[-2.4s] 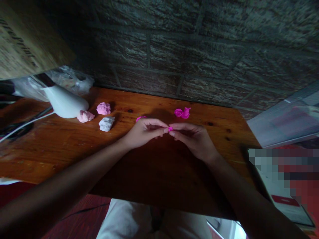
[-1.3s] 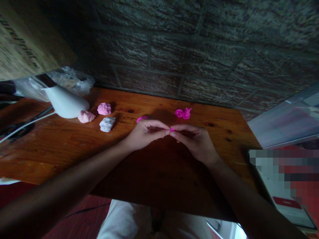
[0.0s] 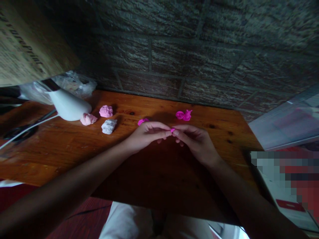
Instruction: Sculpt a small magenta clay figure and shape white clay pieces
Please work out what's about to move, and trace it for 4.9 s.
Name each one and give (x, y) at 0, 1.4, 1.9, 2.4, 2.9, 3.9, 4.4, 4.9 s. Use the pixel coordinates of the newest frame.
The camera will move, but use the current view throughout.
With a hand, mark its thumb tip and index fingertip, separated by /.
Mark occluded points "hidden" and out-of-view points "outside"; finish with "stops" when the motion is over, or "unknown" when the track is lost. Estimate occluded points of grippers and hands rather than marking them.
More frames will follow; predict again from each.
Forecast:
magenta clay lump: (143, 121) (143, 121) (143, 121) (143, 121) (143, 121) (143, 121) (143, 121) (170, 130)
small magenta clay piece: (172, 131) (173, 131) (172, 133) (172, 130) (173, 132) (171, 132) (168, 140) (168, 140)
left hand: (173, 135)/(173, 134) (172, 136)/(172, 133) (173, 138)/(173, 135) (172, 131)/(173, 132) (173, 135)/(173, 136) (171, 135)/(172, 134) (152, 122)/(150, 114) (172, 139)/(173, 127)
right hand: (173, 133)/(171, 129) (172, 136)/(171, 132) (172, 137)/(172, 134) (177, 131)/(175, 128) (174, 134)/(171, 133) (173, 137)/(172, 127) (179, 130)/(176, 130) (176, 134)/(170, 129)

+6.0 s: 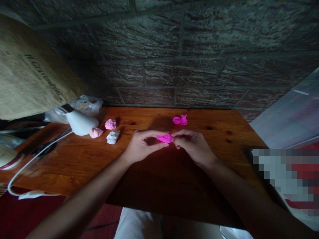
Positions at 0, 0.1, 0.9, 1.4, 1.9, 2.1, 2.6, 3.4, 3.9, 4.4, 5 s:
magenta clay lump: (165, 138) (166, 136) (162, 135) (152, 126) (149, 129) (149, 129) (145, 129) stops
small magenta clay piece: (166, 145) (166, 145) (166, 145) (166, 145) (166, 145) (166, 145) (166, 145) (165, 139) (165, 136) stops
tiny magenta clay bit: hidden hidden hidden (172, 130) (171, 133) stops
left hand: (168, 146)/(169, 137) (169, 144)/(168, 133) (166, 141)/(165, 134) (158, 130)/(155, 126) (153, 132)/(153, 128) (155, 133)/(154, 127) (157, 131)/(156, 131) (165, 142)/(167, 140) (164, 139)/(165, 137) stops
right hand: (171, 141)/(170, 138) (172, 138)/(173, 136) (167, 136)/(166, 137) (172, 132)/(166, 131) (172, 133)/(168, 133) (171, 134)/(171, 135) (172, 136)/(169, 131) (173, 134)/(170, 133) (171, 138)/(170, 133) (173, 134)/(172, 129) (172, 135)/(170, 131)

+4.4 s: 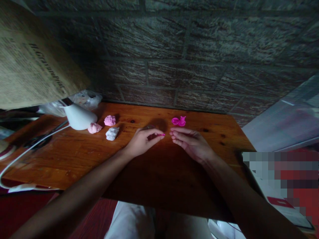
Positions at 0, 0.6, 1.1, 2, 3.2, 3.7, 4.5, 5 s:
right hand: (174, 133)/(172, 129) (173, 134)/(170, 131) (175, 133)/(173, 129) (174, 135)/(173, 128) (176, 131)/(174, 128) (172, 134)/(172, 130) (170, 135)/(168, 134) (170, 135)/(168, 136)

